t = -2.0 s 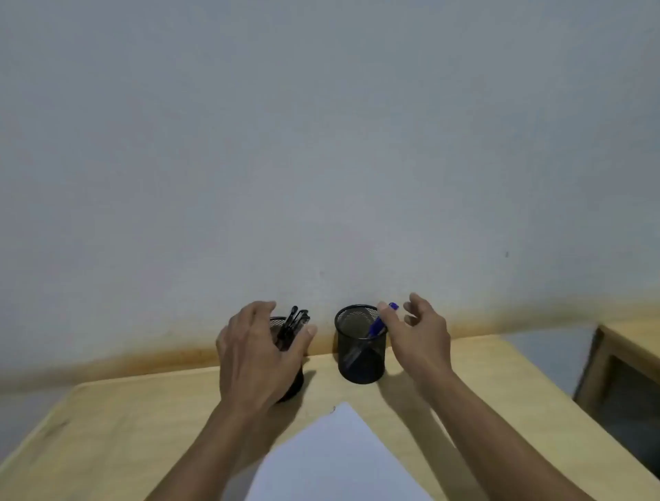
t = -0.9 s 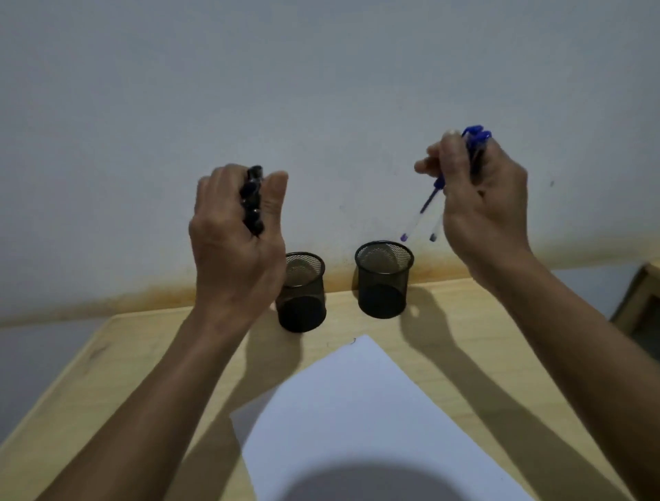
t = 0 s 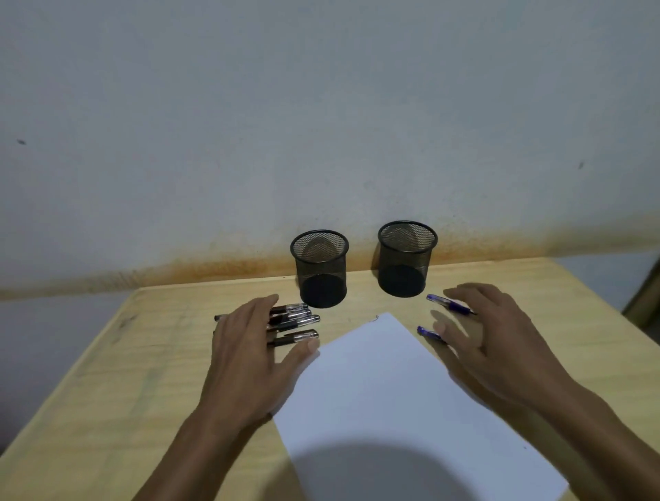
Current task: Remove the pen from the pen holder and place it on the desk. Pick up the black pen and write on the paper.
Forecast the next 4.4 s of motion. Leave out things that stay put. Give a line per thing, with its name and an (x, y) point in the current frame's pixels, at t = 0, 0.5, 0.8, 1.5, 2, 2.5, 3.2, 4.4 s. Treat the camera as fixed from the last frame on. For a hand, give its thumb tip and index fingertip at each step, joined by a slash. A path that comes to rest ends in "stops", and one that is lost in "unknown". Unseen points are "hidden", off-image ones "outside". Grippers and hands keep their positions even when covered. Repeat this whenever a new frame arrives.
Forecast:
black gel pen: (283, 340) (256, 362) (249, 359) (391, 323) (425, 331) (443, 323) (438, 331) (320, 358)
left hand: (314, 343)/(282, 297) (245, 404)/(224, 383) (238, 404)/(223, 396) (285, 378)/(272, 343) (378, 358)/(373, 350) (226, 354)/(222, 350) (264, 399)/(256, 371) (265, 402)/(260, 393)
right hand: (441, 325)/(442, 296) (287, 348)/(283, 335) (275, 353)/(272, 359) (378, 314)/(377, 317) (415, 313)/(406, 330) (431, 307)/(422, 320) (426, 313)/(418, 326) (275, 382)/(289, 380)

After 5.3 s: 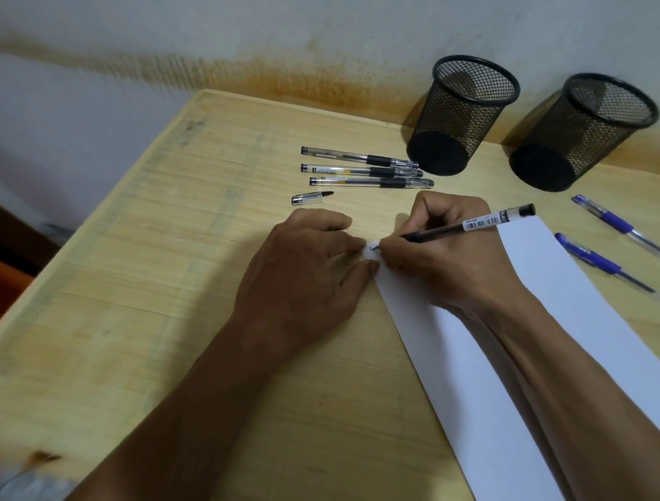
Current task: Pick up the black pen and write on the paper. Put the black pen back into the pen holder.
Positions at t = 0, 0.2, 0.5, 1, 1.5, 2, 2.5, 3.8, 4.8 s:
black gel pen: (455, 228) (455, 228) (458, 227) (463, 227) (501, 217) (570, 245) (641, 235) (526, 245) (509, 87)
clear pen cap with black clip: (311, 197) (311, 197) (311, 197) (311, 197) (316, 197) (322, 197) (419, 239) (466, 230) hidden
left hand: (373, 259)/(363, 242) (372, 259)/(362, 241) (373, 259)/(362, 240) (372, 259)/(361, 239) (323, 207)/(321, 183) (310, 200)/(317, 215) (410, 251)/(449, 252) (492, 238)/(505, 232) (489, 87)/(450, 46)
right hand: (379, 239)/(403, 245) (379, 241)/(403, 245) (384, 236)/(407, 243) (390, 237)/(412, 243) (429, 210)/(436, 210) (504, 239)/(520, 223) (622, 229)/(600, 228) (518, 253)/(527, 234) (536, 51)/(537, 75)

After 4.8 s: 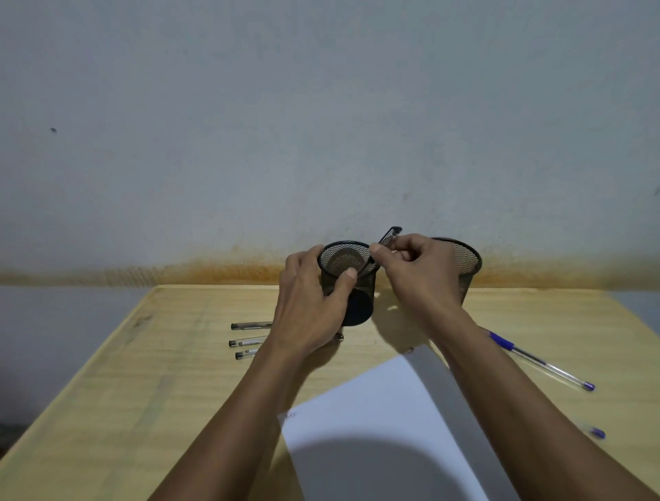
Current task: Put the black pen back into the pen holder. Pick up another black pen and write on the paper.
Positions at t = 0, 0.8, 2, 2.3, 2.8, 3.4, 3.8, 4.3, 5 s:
black gel pen: (249, 354) (249, 354) (348, 352) (432, 430) (569, 364) (474, 382) (468, 385) (364, 395) (348, 393)
clear pen cap with black clip: hidden hidden hidden hidden (334, 413) (268, 370) (262, 380) stops
left hand: (350, 270)/(323, 243) (349, 267)/(320, 244) (288, 414)/(282, 379) (363, 458)/(369, 440) (318, 441)/(323, 440) (254, 376)/(257, 379) (268, 392)/(264, 370) (297, 445)/(293, 410) (298, 447)/(290, 414)
right hand: (375, 242)/(383, 255) (377, 280)/(383, 282) (343, 355)/(338, 357) (392, 415)/(395, 409) (499, 328)/(499, 345) (439, 363)/(430, 378) (436, 361)/(424, 370) (317, 402)/(321, 393) (311, 408)/(322, 405)

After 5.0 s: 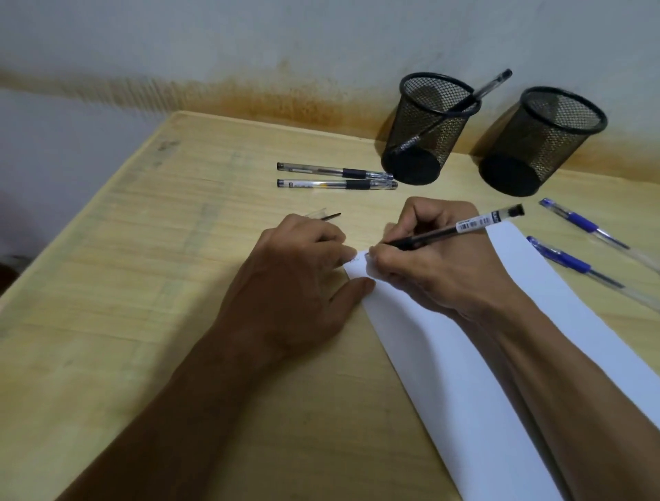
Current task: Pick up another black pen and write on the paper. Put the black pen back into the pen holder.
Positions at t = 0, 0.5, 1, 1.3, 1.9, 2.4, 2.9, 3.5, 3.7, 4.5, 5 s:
black gel pen: (447, 231) (446, 227) (449, 227) (451, 226) (456, 224) (468, 219) (525, 250) (601, 226) (538, 227) (500, 229) (567, 45)
clear pen cap with black clip: (325, 216) (325, 216) (325, 216) (325, 216) (325, 216) (325, 220) (331, 215) (443, 241) (452, 258) hidden hidden
left hand: (370, 282)/(352, 256) (371, 281)/(353, 256) (372, 280)/(354, 254) (370, 282)/(353, 254) (369, 281)/(354, 254) (332, 233)/(322, 207) (318, 222)/(321, 225) (434, 260)/(461, 258) (445, 269)/(472, 272) (523, 209)/(515, 191) (454, 96)/(408, 54)
right hand: (375, 253)/(392, 250) (375, 256)/(394, 252) (378, 254)/(394, 251) (381, 253)/(399, 251) (384, 249)/(406, 248) (401, 226)/(410, 211) (492, 251)/(499, 235) (644, 213)/(590, 226) (575, 219)/(563, 238) (487, 234)/(493, 217) outside/(638, 7)

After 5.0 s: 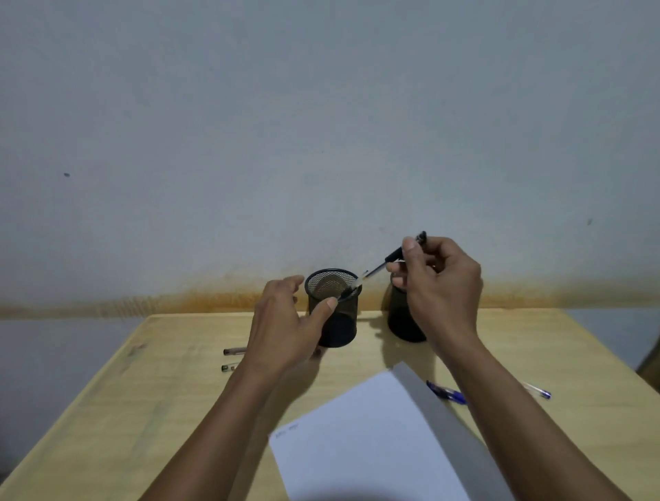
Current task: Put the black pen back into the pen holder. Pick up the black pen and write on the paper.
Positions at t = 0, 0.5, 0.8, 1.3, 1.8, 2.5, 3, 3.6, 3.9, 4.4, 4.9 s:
black gel pen: (390, 260) (355, 284) (354, 286) (347, 294) stops
black gel pen: (232, 367) (232, 367) (232, 367) (232, 367) (262, 366) (367, 459) (501, 486) (436, 470) (417, 455) (326, 407) (317, 416)
clear pen cap with black clip: hidden hidden hidden hidden hidden hidden (331, 492) (262, 399) (262, 392) stops
left hand: (331, 298)/(301, 272) (341, 296)/(307, 270) (342, 295)/(308, 269) (343, 292)/(315, 273) (260, 347)/(236, 323) (337, 466)/(340, 437) outside (248, 399)/(248, 409) (264, 395)/(254, 380) (295, 450)/(288, 421) (294, 449)/(282, 423)
right hand: (412, 237)/(411, 245) (362, 271)/(367, 283) (361, 274)/(367, 288) (338, 331)/(341, 342) (290, 356)/(291, 348) (340, 431)/(346, 424) (428, 398)/(425, 421) (397, 410)/(393, 424) (384, 407)/(389, 417) (314, 414)/(319, 406) (309, 422)/(321, 415)

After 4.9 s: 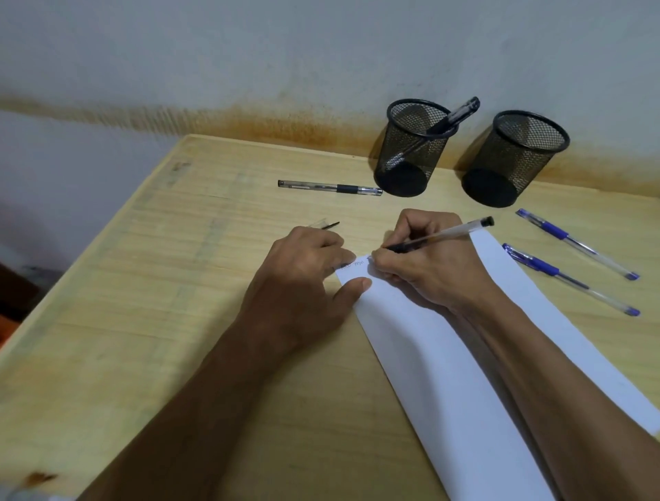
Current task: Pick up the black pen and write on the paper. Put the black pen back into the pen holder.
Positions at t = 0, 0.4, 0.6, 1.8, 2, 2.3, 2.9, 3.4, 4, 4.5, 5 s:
black gel pen: (433, 239) (434, 238) (435, 238) (445, 235) (457, 231) (468, 235) (556, 239) outside (613, 267) (511, 272) (610, 134)
clear pen cap with black clip: (326, 225) (326, 225) (326, 225) (326, 225) (326, 225) (323, 228) (369, 238) (427, 262) (445, 253) hidden hidden
left hand: (361, 280)/(345, 257) (361, 280)/(345, 258) (361, 280)/(345, 258) (361, 280)/(345, 257) (362, 280)/(347, 257) (321, 228)/(311, 215) (355, 241)/(359, 236) (405, 271)/(414, 259) (429, 256)/(441, 244) (419, 254)/(428, 240) (426, 163)/(405, 140)
right hand: (375, 260)/(390, 255) (377, 260)/(392, 258) (378, 259)/(393, 257) (385, 257)/(404, 256) (395, 250)/(407, 250) (398, 242)/(407, 235) (463, 227)/(466, 222) (528, 247)/(534, 258) (500, 239)/(498, 252) (443, 271)/(448, 245) (571, 113)/(617, 61)

